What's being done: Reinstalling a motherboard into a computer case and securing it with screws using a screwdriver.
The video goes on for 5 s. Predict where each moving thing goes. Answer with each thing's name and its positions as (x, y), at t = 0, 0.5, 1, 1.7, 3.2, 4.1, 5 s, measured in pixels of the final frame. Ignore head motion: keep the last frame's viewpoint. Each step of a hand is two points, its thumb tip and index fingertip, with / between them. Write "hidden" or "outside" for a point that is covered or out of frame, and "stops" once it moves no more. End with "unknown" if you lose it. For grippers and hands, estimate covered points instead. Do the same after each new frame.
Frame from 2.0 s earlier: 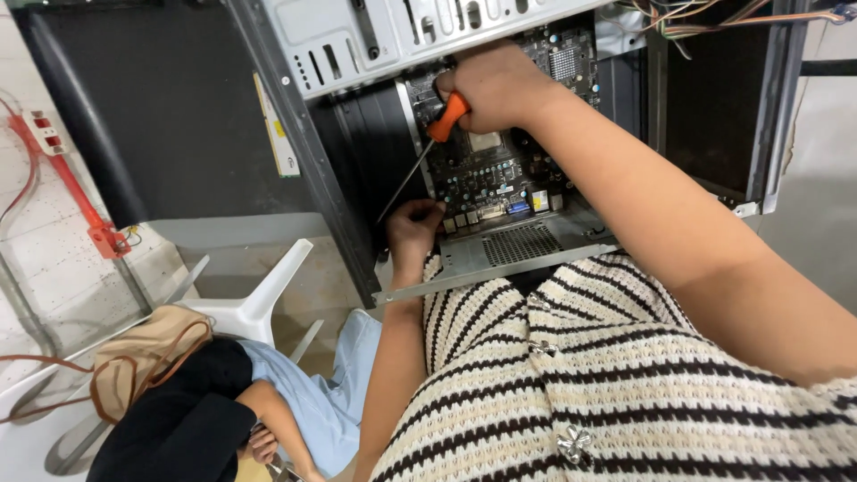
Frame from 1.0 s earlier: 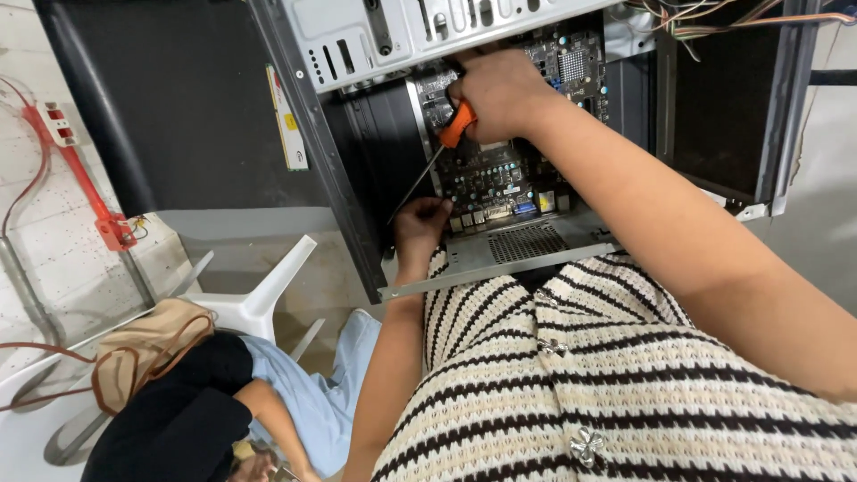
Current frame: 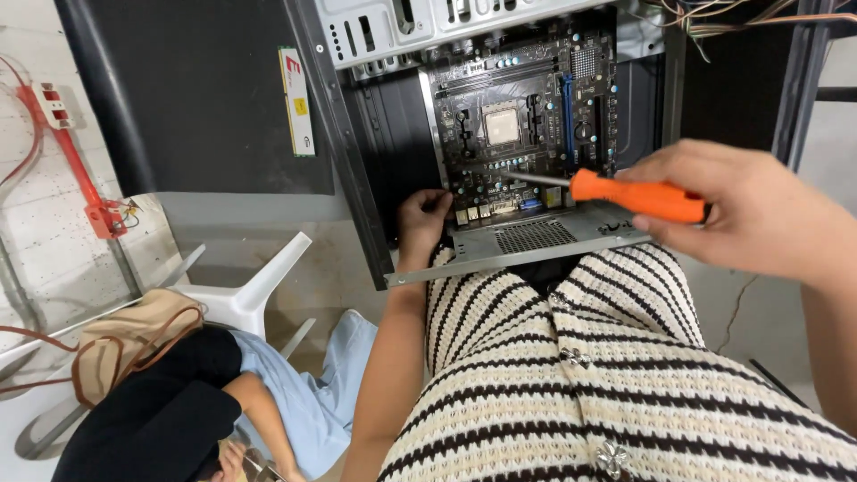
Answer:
orange-handled screwdriver: (589, 186) (544, 212) (522, 217) (494, 220) (473, 206) (518, 211) (509, 207)
left hand: (450, 195)/(447, 194) (454, 195)/(450, 194) (454, 197)/(451, 194) (456, 197)/(452, 192) (470, 240)/(458, 204) (463, 242)/(458, 198) (465, 239)/(462, 204)
right hand: (644, 227)/(621, 185) (585, 244)/(571, 218) (588, 246)/(543, 233) (580, 228)/(510, 231) (571, 212)/(496, 202) (586, 247)/(563, 202) (571, 242)/(547, 198)

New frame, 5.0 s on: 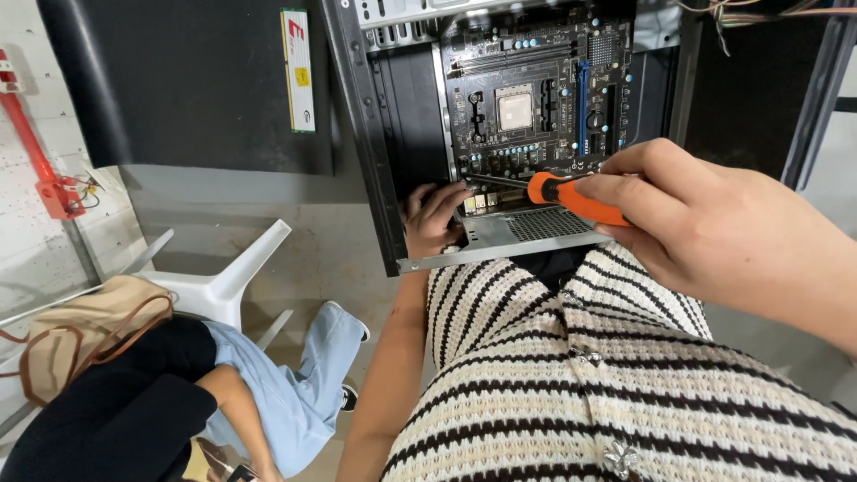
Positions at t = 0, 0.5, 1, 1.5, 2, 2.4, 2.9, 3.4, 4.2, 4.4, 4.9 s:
orange-handled screwdriver: (544, 187) (547, 194) (546, 195) (542, 192) (542, 194) (539, 190) (536, 195) (537, 196) (528, 195) (522, 196) (521, 196)
right hand: (609, 227)/(587, 178) (608, 233)/(586, 184) (606, 233)/(584, 188) (601, 231)/(582, 184) (601, 232)/(581, 186) (598, 229)/(579, 182) (593, 233)/(575, 188) (597, 236)/(577, 193) (588, 232)/(563, 190) (576, 225)/(551, 194) (572, 226)/(550, 193)

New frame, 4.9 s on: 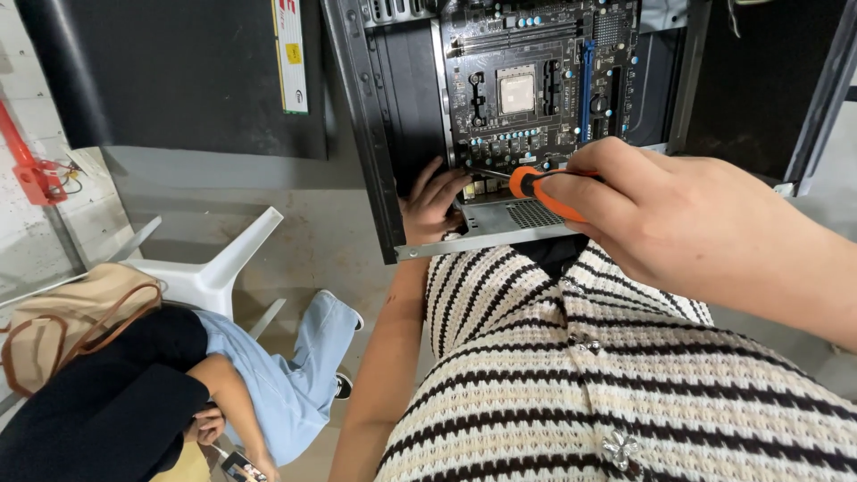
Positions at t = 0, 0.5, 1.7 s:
left hand: (471, 213)/(467, 176) (472, 217)/(468, 177) (451, 207)/(466, 175)
right hand: (577, 213)/(555, 179) (580, 211)/(556, 177) (584, 190)/(558, 186)

